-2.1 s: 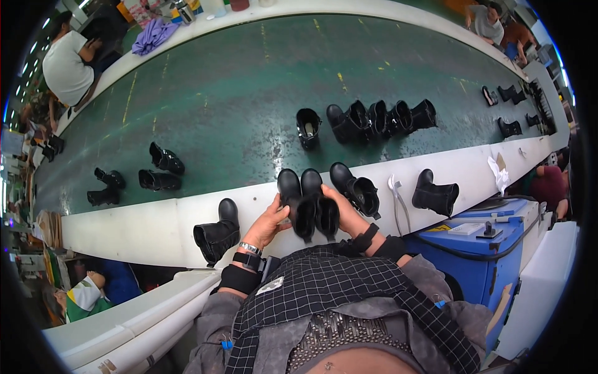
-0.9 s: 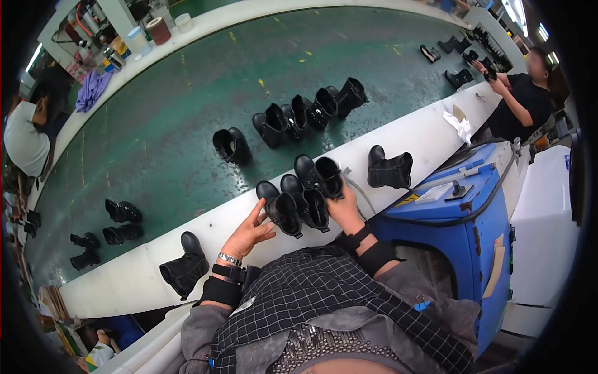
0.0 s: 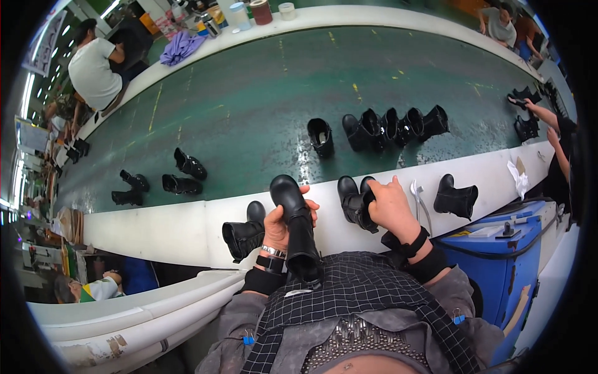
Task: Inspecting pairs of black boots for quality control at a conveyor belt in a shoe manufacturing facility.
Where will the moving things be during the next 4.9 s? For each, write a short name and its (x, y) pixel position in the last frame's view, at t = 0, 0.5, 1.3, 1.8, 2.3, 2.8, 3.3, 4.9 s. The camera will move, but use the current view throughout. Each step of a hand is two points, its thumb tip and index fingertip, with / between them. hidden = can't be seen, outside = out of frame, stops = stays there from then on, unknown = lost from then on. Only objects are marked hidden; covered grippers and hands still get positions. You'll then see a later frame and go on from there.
black buckled boot: (355, 203) (353, 193) (338, 191) (355, 195) (348, 206) (354, 209) (378, 198) (347, 152)
black buckled boot: (298, 227) (299, 221) (292, 220) (300, 221) (322, 208) (305, 199) (292, 209) (298, 157)
left hand: (277, 208)/(306, 189) (280, 203)/(308, 178) (288, 190)/(322, 174) (299, 194)/(332, 175) (317, 188)/(338, 188) (312, 196)/(332, 200) (302, 186)/(334, 192) (284, 183)/(297, 174)
right hand: (377, 202)/(375, 192) (368, 191)/(369, 189) (338, 237)/(318, 208) (356, 183)/(372, 159) (345, 184)/(358, 177) (363, 200)/(353, 192) (372, 176)/(347, 188) (361, 178)/(350, 173)

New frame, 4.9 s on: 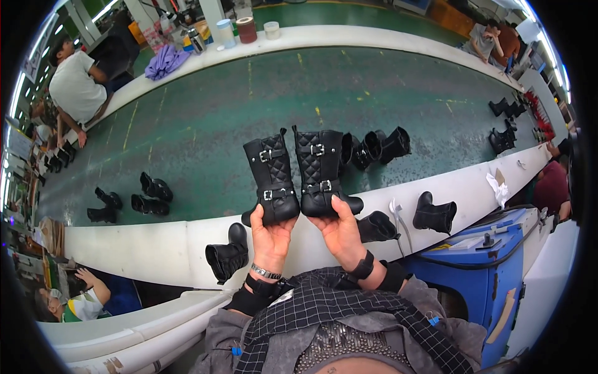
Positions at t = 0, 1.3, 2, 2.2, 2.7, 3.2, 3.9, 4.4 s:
black buckled boot: (320, 175) (307, 180) (305, 187) (306, 186) (314, 206) (326, 205) (202, 195) (206, 163)
black buckled boot: (272, 180) (272, 185) (281, 191) (282, 191) (294, 204) (307, 209) (194, 217) (193, 172)
left hand: (258, 205)/(271, 197) (257, 204)/(278, 194) (272, 210)/(292, 216) (273, 211)/(296, 217) (284, 220)/(304, 226) (291, 219)/(305, 217) (218, 227)/(223, 207) (225, 226)/(238, 215)
right hand: (335, 200)/(324, 195) (330, 195)/(309, 199) (325, 202)/(304, 218) (325, 203)/(304, 219) (322, 222)/(330, 207) (312, 217)/(327, 207) (208, 239)/(199, 190) (204, 184)/(210, 172)

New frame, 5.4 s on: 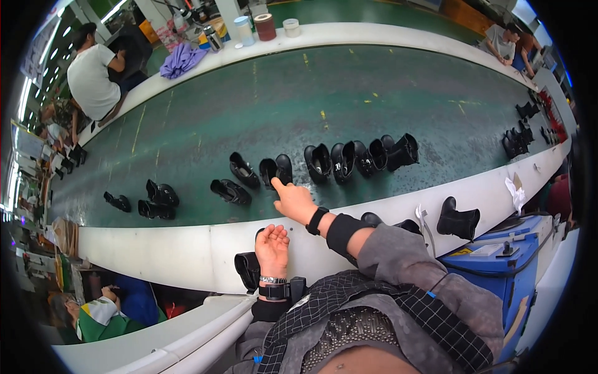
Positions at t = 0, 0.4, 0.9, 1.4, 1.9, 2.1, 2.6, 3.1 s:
black buckled boot: (276, 172) (302, 190) (300, 194) (311, 259) (319, 254) (313, 261) (318, 275) (281, 249)
black buckled boot: (317, 163) (317, 163) (310, 167) (333, 231) (335, 229) (323, 230) (326, 230) (352, 211)
left hand: (266, 228)/(273, 227) (275, 225)/(281, 225) (273, 222)/(279, 223) (291, 233)/(298, 229) (302, 248)/(304, 233) (304, 247)/(312, 242) (325, 281)/(326, 255) (294, 254)/(297, 233)
right hand: (280, 202)/(280, 187) (302, 194)/(307, 184) (293, 197)/(300, 185) (314, 271)/(317, 256) (358, 257)/(361, 245) (357, 259)/(359, 237) (321, 254)/(340, 220) (363, 221)/(353, 217)

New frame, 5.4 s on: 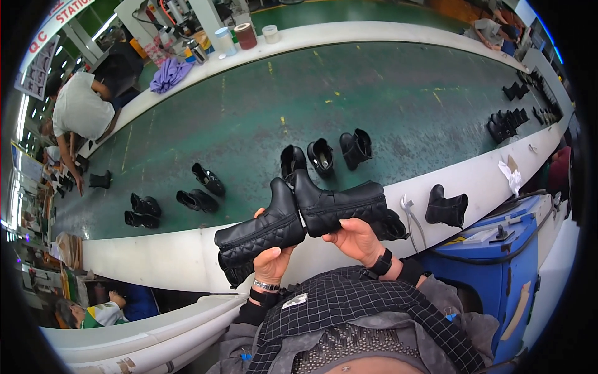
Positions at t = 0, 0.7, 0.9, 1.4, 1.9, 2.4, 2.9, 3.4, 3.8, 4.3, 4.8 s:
black buckled boot: (264, 230) (287, 247) (283, 247) (291, 241) (314, 243) (282, 250) (268, 262) (266, 268) stops
black buckled boot: (335, 203) (338, 236) (355, 227) (365, 221) stops
black buckled boot: (292, 161) (292, 161) (292, 161) (292, 161) (292, 161) (292, 161) (292, 161) (294, 168) (323, 206) (271, 246) (265, 245)
left hand: (279, 250)/(263, 208) (298, 263)/(284, 238) (293, 258)/(280, 239) (273, 246)/(292, 232) (277, 243)/(307, 228) (292, 253)/(283, 235) (291, 268)/(285, 263) (310, 280)/(310, 277) (272, 235)/(282, 217) (285, 222)/(323, 219) (306, 230)/(330, 217)
right hand: (343, 221)/(325, 215) (339, 253)/(345, 229) (353, 242)/(361, 224) (361, 237)/(366, 226) (369, 244)/(374, 234) (336, 258)/(336, 249) (280, 199)/(299, 174) (299, 175)/(293, 173) (341, 227)/(328, 216) (343, 284)/(347, 283) (345, 271)/(347, 272)

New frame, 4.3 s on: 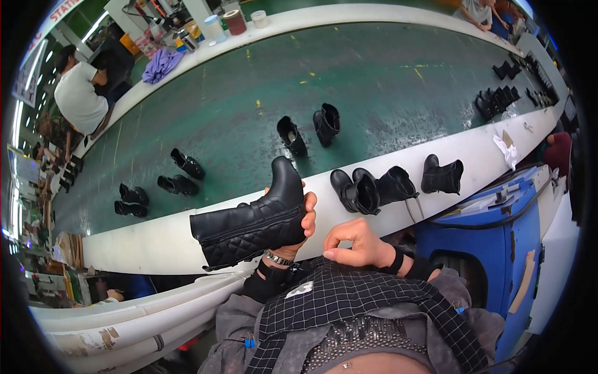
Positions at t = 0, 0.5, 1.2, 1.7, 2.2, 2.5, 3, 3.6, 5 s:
black buckled boot: (355, 192) (355, 192) (342, 196) (335, 192) (314, 207) (325, 192) (347, 152) (335, 159) (313, 179)
black buckled boot: (256, 222) (258, 216) (258, 214) (292, 187) (288, 208) (284, 203) (242, 185) (245, 185) (271, 190)
left hand: (265, 190)/(302, 183) (286, 195)/(310, 182) (264, 207)/(284, 201) (289, 210)/(296, 200) (310, 231)/(302, 214) (302, 218)/(298, 214) (254, 209)/(237, 168) (260, 212)/(240, 165) (255, 188)/(248, 167)
right hand: (328, 253)/(333, 253) (331, 241)/(335, 243) (337, 223)/(348, 194) (324, 208)/(330, 197) (312, 227)/(318, 200) (318, 204)/(319, 199) (359, 165)/(332, 158) (353, 169)/(319, 163) (324, 180)/(319, 143)

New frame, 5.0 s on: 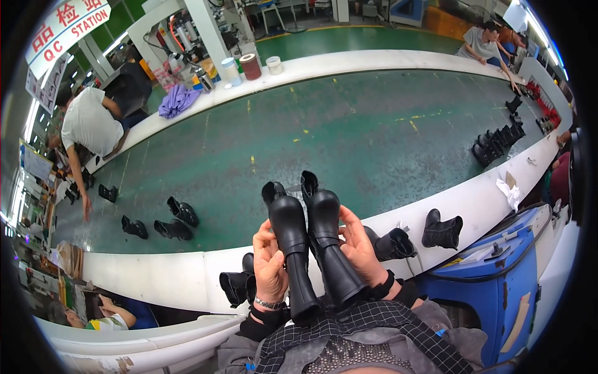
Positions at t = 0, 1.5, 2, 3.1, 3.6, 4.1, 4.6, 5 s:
black buckled boot: (331, 245) (328, 197) (327, 199) (328, 201) (326, 201) (327, 240) (320, 225) (320, 227)
black buckled boot: (293, 252) (279, 207) (280, 208) (280, 210) (279, 212) (300, 244) (297, 230) (297, 232)
left hand: (281, 251)/(273, 230) (264, 235)/(272, 230) (264, 236)/(272, 230) (265, 238)/(273, 227) (263, 239)/(275, 226) (282, 241)/(299, 233) (287, 242)/(306, 238) (288, 243)/(306, 240)
right hand: (341, 247)/(337, 209) (347, 218)/(334, 218) (345, 218)/(332, 218) (343, 221)/(332, 219) (340, 223)/(329, 218) (325, 240)/(322, 222) (335, 222)/(320, 225) (337, 219)/(320, 229)

